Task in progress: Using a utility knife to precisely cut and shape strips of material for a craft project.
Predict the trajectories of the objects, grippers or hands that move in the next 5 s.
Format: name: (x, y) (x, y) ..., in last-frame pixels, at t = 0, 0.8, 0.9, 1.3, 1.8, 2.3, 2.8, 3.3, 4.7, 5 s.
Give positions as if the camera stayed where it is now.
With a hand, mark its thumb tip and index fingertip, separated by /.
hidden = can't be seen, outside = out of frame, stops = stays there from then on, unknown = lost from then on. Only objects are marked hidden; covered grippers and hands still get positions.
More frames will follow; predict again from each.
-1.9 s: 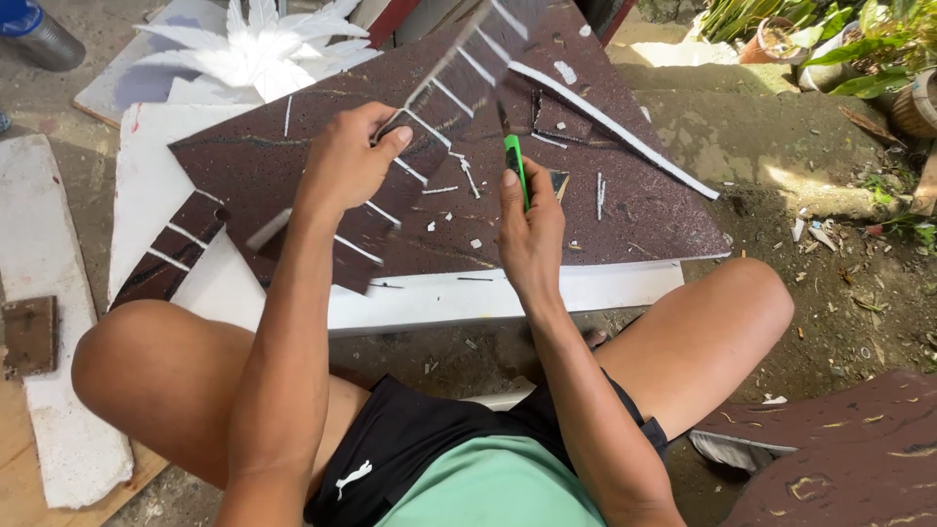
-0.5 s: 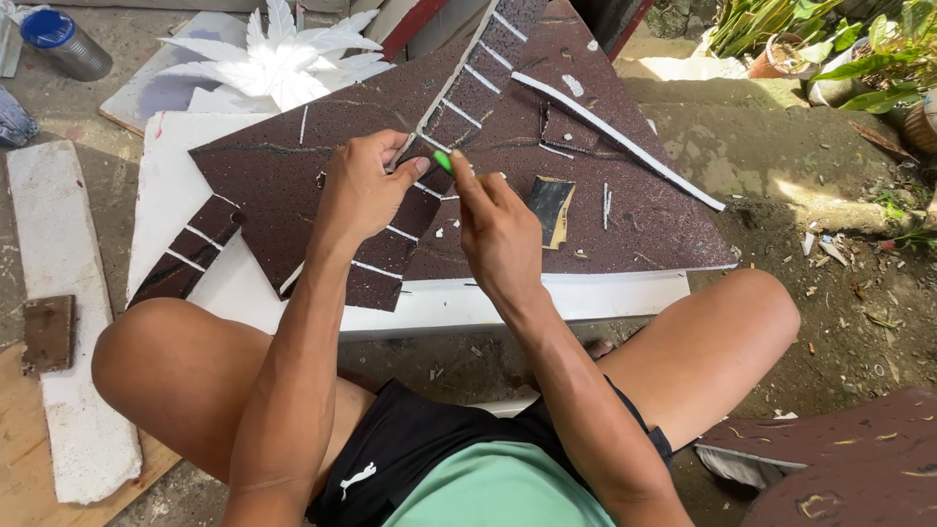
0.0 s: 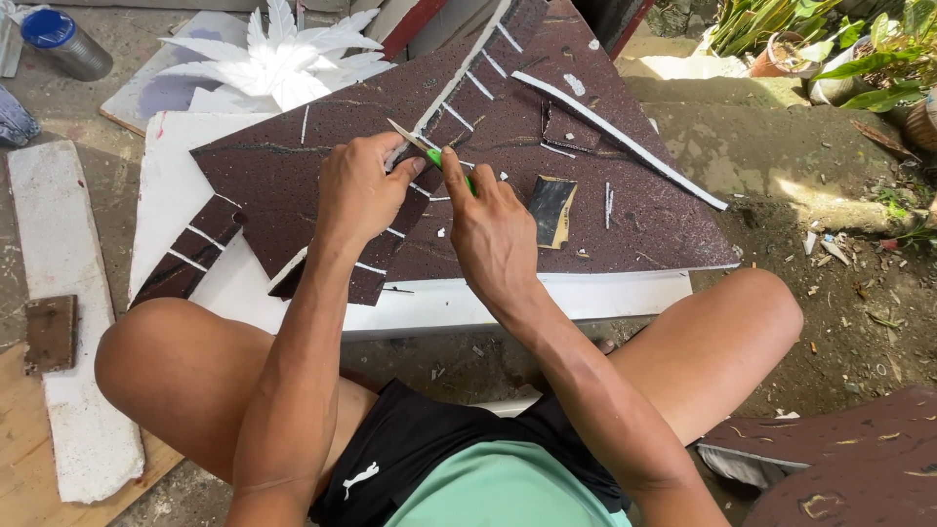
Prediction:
green utility knife: (436, 157) (470, 141) (465, 140) (499, 170) (472, 191) (466, 185) (460, 192) (460, 188) (464, 209) (459, 207)
long brown foam strip with white grooves: (417, 161) (437, 162) (437, 165) (356, 174) (368, 202) stops
left hand: (415, 165)/(412, 162) (417, 148)/(419, 136) (421, 147)/(423, 139) (400, 143)/(408, 132) (428, 182)/(429, 172) (430, 181)/(431, 166) (430, 180)/(429, 167) (431, 179)/(430, 171) (428, 178)/(436, 167) (429, 178)/(433, 164)
right hand: (472, 192)/(446, 150) (469, 163)/(467, 145) (465, 175)/(463, 152) (506, 192)/(496, 177) (484, 208)/(476, 193) (477, 199)/(469, 185) (476, 208)/(467, 196) (477, 217)/(468, 188) (473, 232)/(460, 191) (466, 231)/(457, 192)

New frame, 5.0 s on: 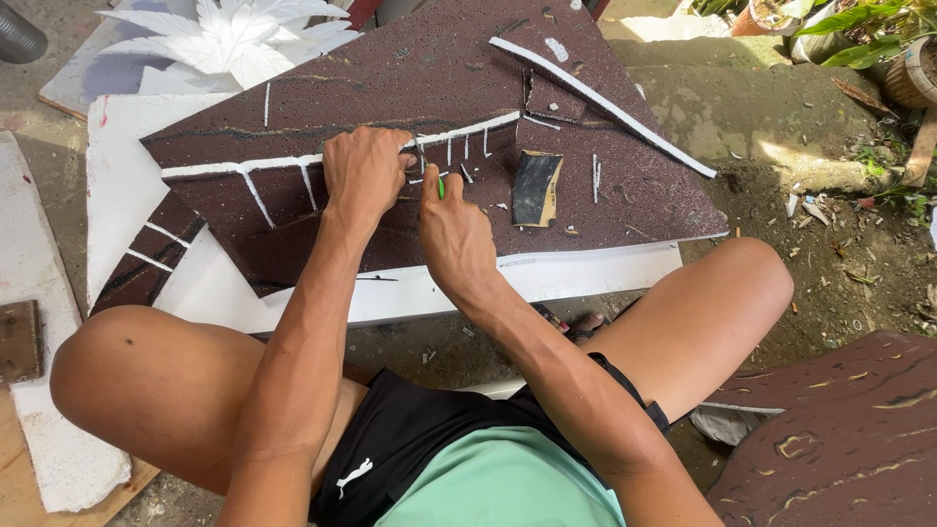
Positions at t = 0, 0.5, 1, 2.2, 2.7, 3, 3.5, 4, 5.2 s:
green utility knife: (439, 184) (444, 159) (533, 118) (445, 181) (436, 178) (460, 185) (448, 204) (440, 190) (443, 187)
long brown foam strip with white grooves: (340, 184) (334, 187) (354, 172) (314, 205) (312, 203) (310, 200) (312, 200) (314, 202) (286, 212)
left hand: (406, 156)/(409, 140) (402, 157)/(409, 148) (406, 150)/(419, 130) (406, 173)/(412, 161) (408, 172)/(410, 164) (407, 170)/(408, 162) (409, 171)/(412, 157) (412, 172)/(417, 162) (406, 176)/(402, 170)
right hand: (447, 209)/(436, 169) (461, 202)/(452, 157) (530, 133)/(522, 122) (461, 199)/(449, 182) (454, 196)/(446, 180) (471, 211)/(465, 188) (457, 226)/(442, 186) (459, 213)/(441, 178) (457, 205)/(446, 186)

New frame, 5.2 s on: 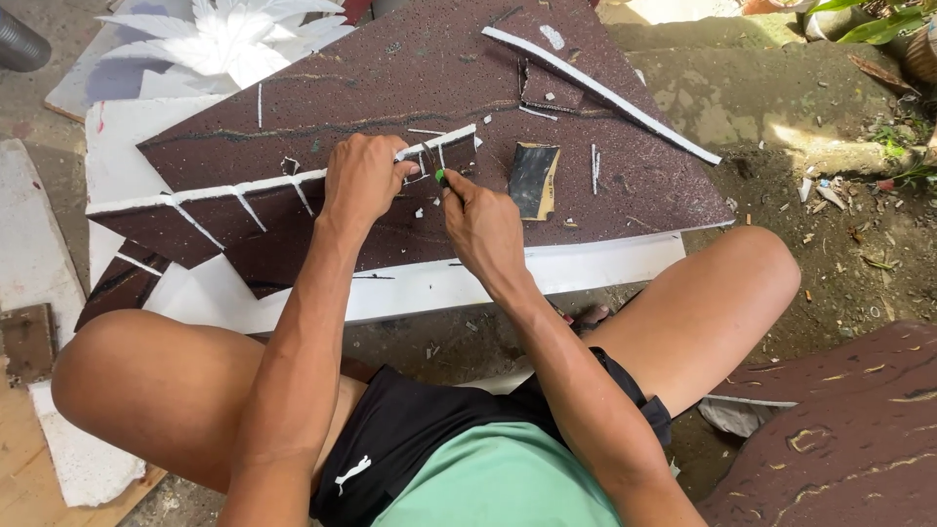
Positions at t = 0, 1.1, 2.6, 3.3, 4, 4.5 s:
green utility knife: (441, 176) (447, 169) (504, 148) (437, 172) (432, 177) (434, 166)
long brown foam strip with white grooves: (286, 205) (289, 200) (265, 196) (255, 205) stops
right hand: (455, 194)/(444, 175) (458, 193)/(452, 165) (506, 171)/(504, 149) (448, 190)/(441, 171) (447, 193)/(439, 177) (453, 197)/(441, 165)

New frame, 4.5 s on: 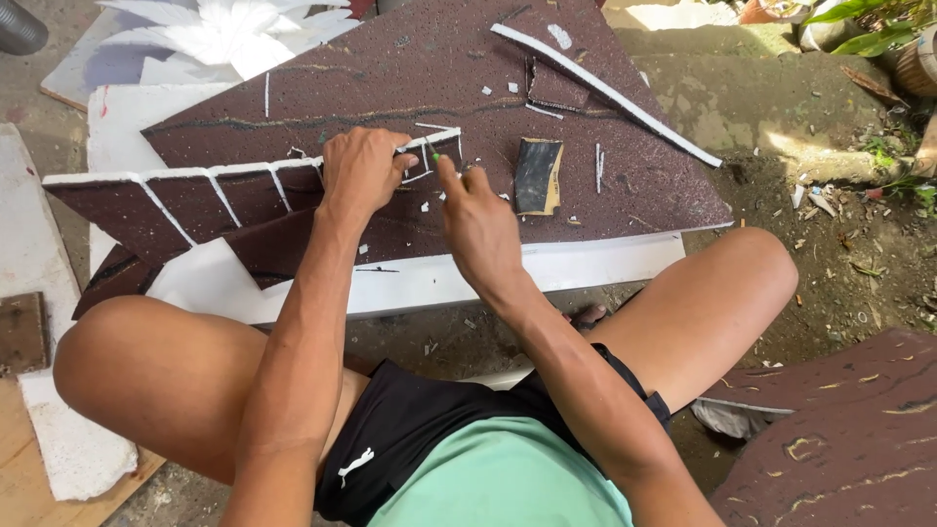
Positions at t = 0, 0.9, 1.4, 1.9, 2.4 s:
green utility knife: (438, 161) (440, 175) (442, 175) (549, 111) (510, 102)
long brown foam strip with white grooves: (256, 192) (256, 193) (257, 191) (378, 98) (454, 82)
left hand: (411, 161)/(408, 143) (409, 158)/(406, 139) (407, 155)/(408, 138) (397, 7)/outside (431, 72)/(444, 74)
right hand: (457, 193)/(444, 160) (452, 198)/(436, 161) (453, 198)/(441, 165) (533, 127)/(509, 112) (488, 128)/(487, 103)

